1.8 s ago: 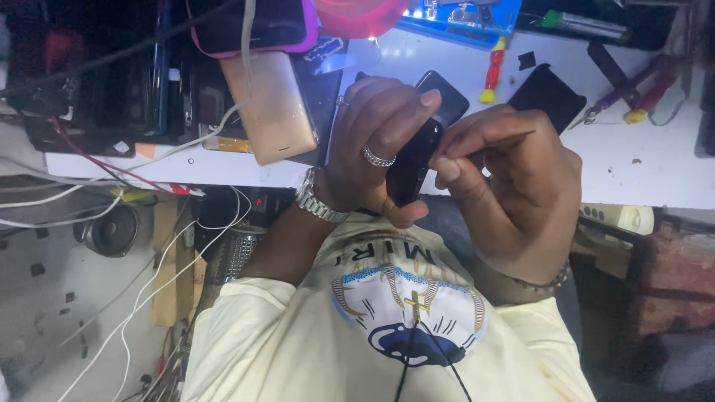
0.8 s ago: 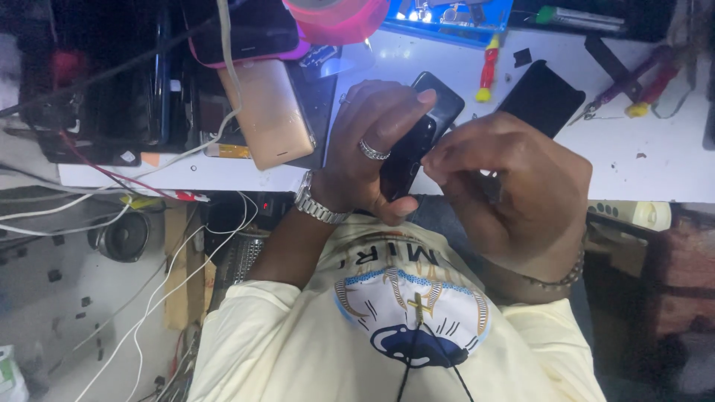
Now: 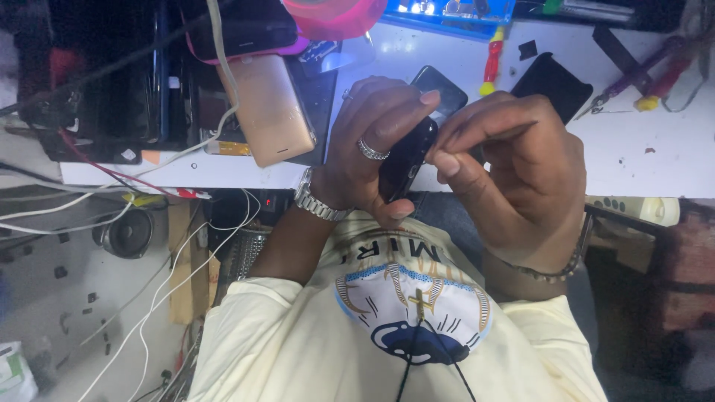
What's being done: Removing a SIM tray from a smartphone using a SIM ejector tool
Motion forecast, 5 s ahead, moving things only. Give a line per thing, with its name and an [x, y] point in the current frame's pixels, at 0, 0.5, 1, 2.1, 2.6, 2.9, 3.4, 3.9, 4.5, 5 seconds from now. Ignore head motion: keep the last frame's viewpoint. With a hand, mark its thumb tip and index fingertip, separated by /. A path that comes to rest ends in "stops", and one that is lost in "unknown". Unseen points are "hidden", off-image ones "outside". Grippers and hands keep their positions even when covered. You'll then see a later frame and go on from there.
black smartphone: [408, 157] [408, 158] [409, 164] [410, 167] [410, 167] [398, 168] [370, 154] [408, 154] stops
long thin dark metal pick: [480, 138] [472, 155] hidden [490, 140] [490, 130] [555, 120] hidden hidden [521, 97] [521, 97]
left hand: [406, 213]/[431, 105] [409, 209]/[434, 105] [409, 214]/[438, 111] [406, 217]/[441, 117] [407, 217]/[440, 117] [390, 221]/[421, 120] [363, 221]/[387, 98] [412, 202]/[430, 104] stops
right hand: [437, 151]/[460, 142] [435, 156]/[439, 167] [442, 146]/[441, 170] [449, 154]/[443, 165] [446, 154]/[441, 173] [569, 114]/[555, 136] [490, 110]/[504, 107] [488, 117]/[510, 109] [436, 157]/[451, 162] [421, 165]/[428, 172]

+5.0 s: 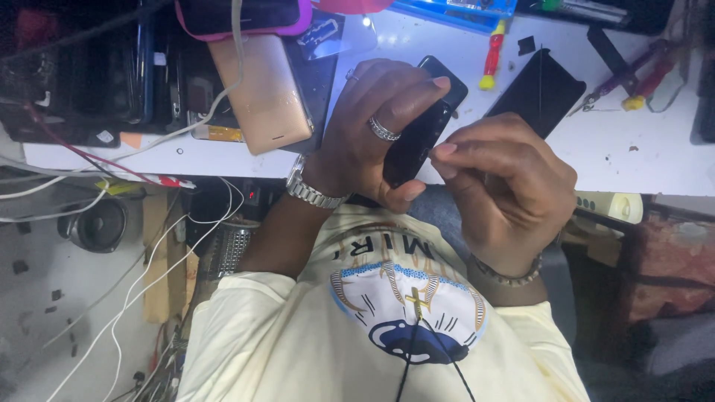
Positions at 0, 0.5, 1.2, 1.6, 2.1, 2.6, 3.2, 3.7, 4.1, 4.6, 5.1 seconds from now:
small silver SIM ejector pin: [431, 155] [436, 150] [433, 157] [435, 153] [432, 159] [433, 154] [440, 159] hidden hidden hidden [458, 118]
left hand: [422, 189]/[443, 86] [417, 192]/[445, 89] [421, 193]/[446, 94] [419, 196]/[446, 96] [419, 198]/[446, 98] [418, 198]/[446, 97] [417, 198]/[447, 98] stops
right hand: [437, 151]/[445, 157] [454, 138]/[466, 141] [446, 155]/[449, 159] [457, 141]/[455, 152] [448, 151]/[446, 160] [447, 153]/[454, 154] [462, 139]/[458, 156] [447, 145]/[456, 153] [443, 141]/[452, 158] [455, 133]/[458, 148] [455, 135]/[458, 155]

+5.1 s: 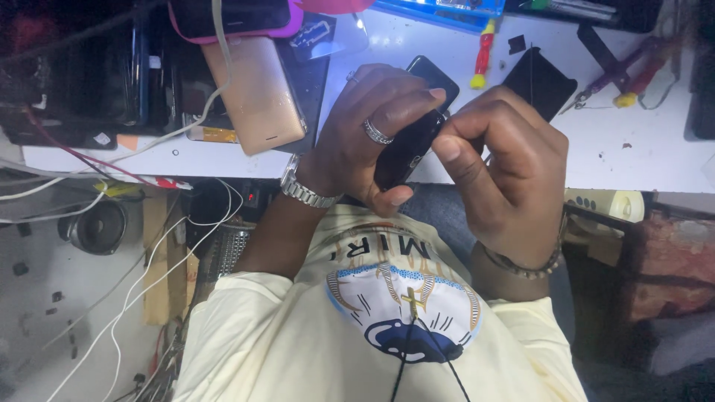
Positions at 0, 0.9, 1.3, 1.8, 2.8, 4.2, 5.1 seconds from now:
black smartphone: [407, 148] [428, 211] [404, 155] [406, 158] [413, 162] [414, 165] [413, 214]
small silver SIM ejector pin: [445, 117] [542, 175] [443, 176] [419, 179] [425, 184] [423, 186] [583, 145]
left hand: [408, 199]/[439, 101] [423, 330]/[486, 237] [410, 203]/[427, 102] [411, 205]/[427, 102] [422, 213]/[437, 109] [421, 215]/[439, 112] [418, 285]/[452, 179]
right hand: [442, 134]/[446, 154] [567, 185]/[578, 180] [441, 188]/[458, 203] [429, 199]/[436, 189] [435, 183]/[439, 184] [434, 177]/[438, 192] [603, 143]/[600, 133]

